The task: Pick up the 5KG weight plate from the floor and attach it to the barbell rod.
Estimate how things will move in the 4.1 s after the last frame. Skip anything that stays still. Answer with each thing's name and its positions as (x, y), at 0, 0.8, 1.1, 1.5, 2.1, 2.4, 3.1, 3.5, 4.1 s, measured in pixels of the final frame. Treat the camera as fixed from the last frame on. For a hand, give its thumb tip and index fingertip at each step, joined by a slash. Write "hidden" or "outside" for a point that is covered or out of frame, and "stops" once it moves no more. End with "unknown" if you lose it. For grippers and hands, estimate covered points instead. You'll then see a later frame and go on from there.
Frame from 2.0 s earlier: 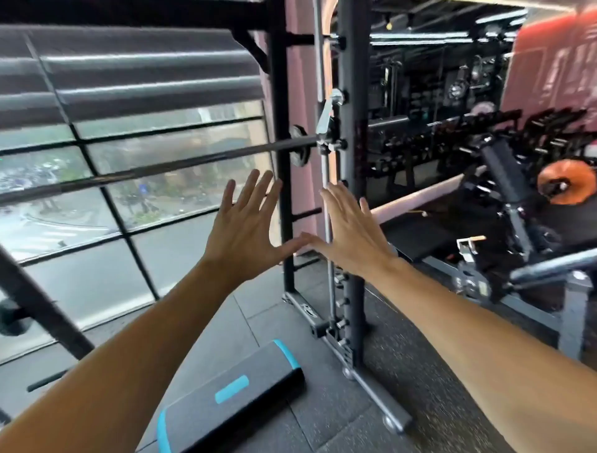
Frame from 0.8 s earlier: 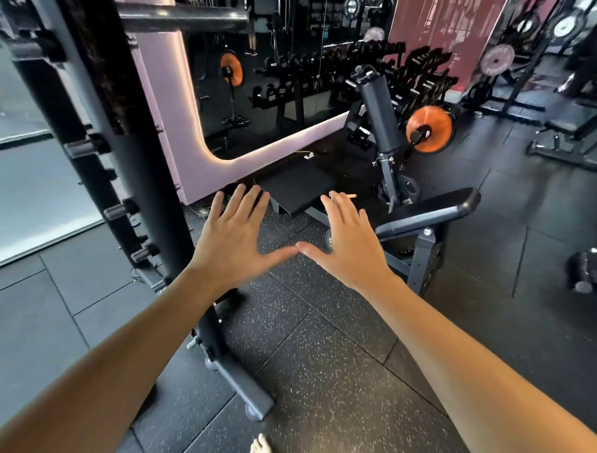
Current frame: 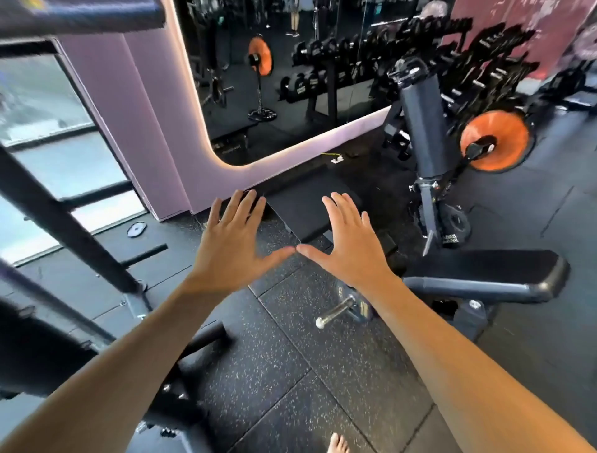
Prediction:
left hand: (294, 246)/(260, 199) (260, 146)/(232, 128) (248, 137)/(223, 119) (241, 121)/(214, 113) (223, 112)/(198, 115) (198, 116)/(177, 122) (178, 146)/(163, 156) (192, 184)/(185, 194) (216, 224)/(208, 231)
right hand: (300, 243)/(328, 198) (265, 151)/(278, 128) (252, 137)/(263, 120) (240, 122)/(245, 112) (223, 112)/(220, 107) (200, 115)/(198, 111) (173, 144)/(167, 141) (186, 181)/(180, 178) (207, 217)/(201, 213)

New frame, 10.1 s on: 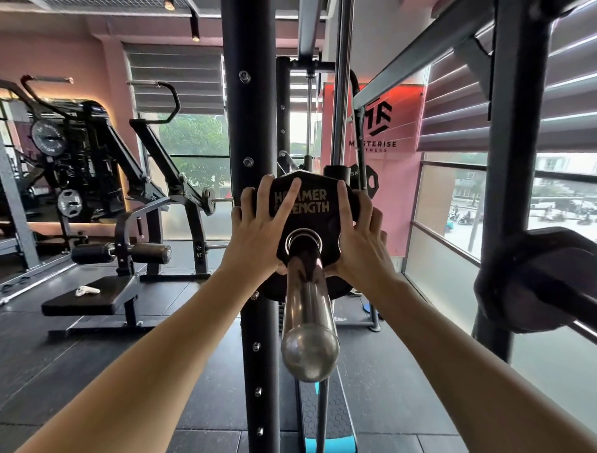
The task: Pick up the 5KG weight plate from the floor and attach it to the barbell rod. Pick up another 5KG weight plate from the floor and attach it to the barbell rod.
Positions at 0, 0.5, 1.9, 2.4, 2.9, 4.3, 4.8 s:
black 5KG weight plate: (304, 238) (303, 229) (407, 251) stops
left hand: (295, 263)/(290, 182) (300, 248)/(287, 178) outside outside outside outside outside
right hand: (313, 276)/(342, 184) (319, 259)/(332, 177) outside outside outside outside outside

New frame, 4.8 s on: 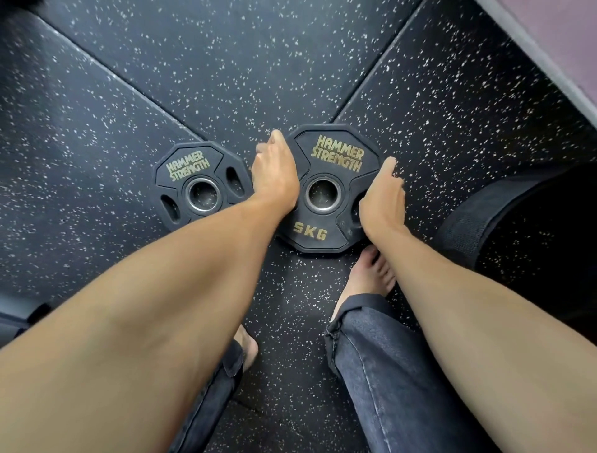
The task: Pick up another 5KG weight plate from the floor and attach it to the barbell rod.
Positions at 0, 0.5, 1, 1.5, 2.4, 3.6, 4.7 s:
black 5KG weight plate: (323, 191) (322, 134) hidden hidden hidden hidden hidden
left hand: (272, 169)/(273, 147) (216, 75)/(215, 28) unknown
right hand: (384, 196)/(387, 170) (435, 148)/(453, 79) unknown

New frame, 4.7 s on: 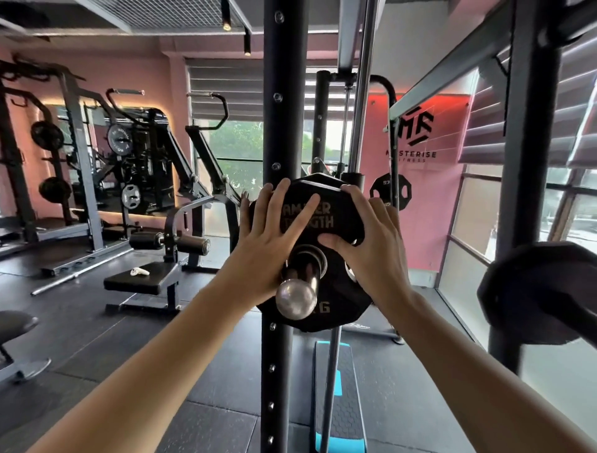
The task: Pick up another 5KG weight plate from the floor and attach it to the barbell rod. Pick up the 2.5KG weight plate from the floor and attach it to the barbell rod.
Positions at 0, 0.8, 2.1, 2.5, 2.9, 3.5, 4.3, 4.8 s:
black 5KG weight plate: (309, 259) (322, 225) (507, 274) stops
left hand: (310, 261)/(310, 196) (305, 241)/(303, 190) outside/(591, 255) outside outside outside outside outside
right hand: (321, 237)/(348, 188) (333, 247)/(351, 194) outside outside outside outside outside outside

